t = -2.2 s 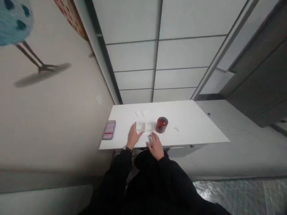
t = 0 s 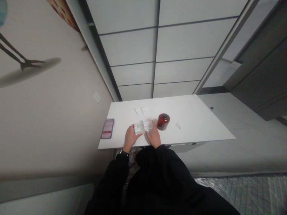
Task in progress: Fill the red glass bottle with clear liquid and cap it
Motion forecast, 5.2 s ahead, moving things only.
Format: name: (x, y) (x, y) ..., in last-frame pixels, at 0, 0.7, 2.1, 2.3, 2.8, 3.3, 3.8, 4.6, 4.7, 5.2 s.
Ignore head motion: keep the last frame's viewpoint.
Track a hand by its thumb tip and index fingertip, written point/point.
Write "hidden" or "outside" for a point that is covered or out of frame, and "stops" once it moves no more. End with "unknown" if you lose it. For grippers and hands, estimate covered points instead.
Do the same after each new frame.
red glass bottle: (163, 122) (163, 122) (164, 125) (169, 131) (166, 156) (171, 150) (182, 148) (203, 151) (202, 152) (184, 141)
small black bottle cap: (165, 118) (165, 118) (165, 122) (170, 130) (166, 138) (162, 147) (177, 145) (168, 118) stops
clear square glass bottle: (139, 128) (139, 134) (141, 132) stops
left hand: (141, 133)/(135, 125) (142, 139)/(136, 130) (139, 138)/(129, 127) (142, 146)/(142, 138) (165, 157)/(169, 154) (167, 144)/(164, 146) (182, 145)/(182, 142) (172, 121)/(171, 115) (173, 123)/(173, 115) (144, 139)/(135, 125)
right hand: (146, 131)/(152, 121) (160, 137)/(162, 130) (159, 125)/(167, 116) (162, 135)/(171, 122) (159, 160)/(166, 143) (169, 149)/(174, 138) (181, 146)/(188, 135) (193, 146)/(210, 139) (193, 149)/(210, 142) (177, 143)/(187, 133)

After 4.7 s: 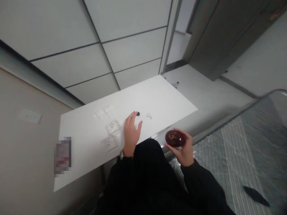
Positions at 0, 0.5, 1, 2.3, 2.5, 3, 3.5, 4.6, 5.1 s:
red glass bottle: (175, 139) (154, 139) (130, 138) (123, 140) stops
clear square glass bottle: (110, 143) (110, 143) (112, 146) (97, 149) (99, 146) (99, 144) (98, 144) (101, 143) (102, 142)
left hand: (140, 122)/(138, 113) (113, 153)/(98, 140) (117, 151)/(107, 141) (103, 155)/(88, 140) (102, 154)/(90, 137) (101, 152)/(92, 135) (101, 151)/(94, 134) (103, 151)/(98, 132) (104, 151)/(99, 132)
right hand: (165, 144)/(178, 130) (148, 147)/(156, 130) (126, 144)/(131, 129) (122, 149)/(124, 133) (122, 149)/(123, 133) (121, 150)/(121, 133) (121, 150)/(122, 131) stops

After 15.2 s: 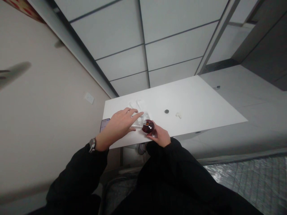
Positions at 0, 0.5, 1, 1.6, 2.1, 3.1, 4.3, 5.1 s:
left hand: (134, 127)/(142, 113) (134, 128)/(142, 114) (135, 127)/(143, 113) (135, 128)/(142, 116) (135, 128)/(143, 116) (137, 128)/(145, 118) (138, 129)/(144, 120) (142, 128)/(146, 121)

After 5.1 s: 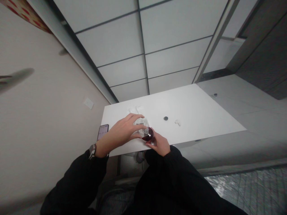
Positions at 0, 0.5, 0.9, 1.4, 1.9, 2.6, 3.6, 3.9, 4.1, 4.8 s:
clear square glass bottle: (141, 127) (142, 127) (143, 128) (143, 128) (141, 129) (132, 129) (136, 130) (139, 130) (139, 131) (140, 128)
left hand: (141, 136)/(146, 128) (143, 136)/(147, 129) (145, 135)/(148, 129) (144, 135)/(147, 129) (141, 140)/(147, 129) (135, 137)/(130, 118) (137, 137)/(135, 117) (137, 137)/(138, 118) (138, 138)/(139, 118) (138, 136)/(141, 114)

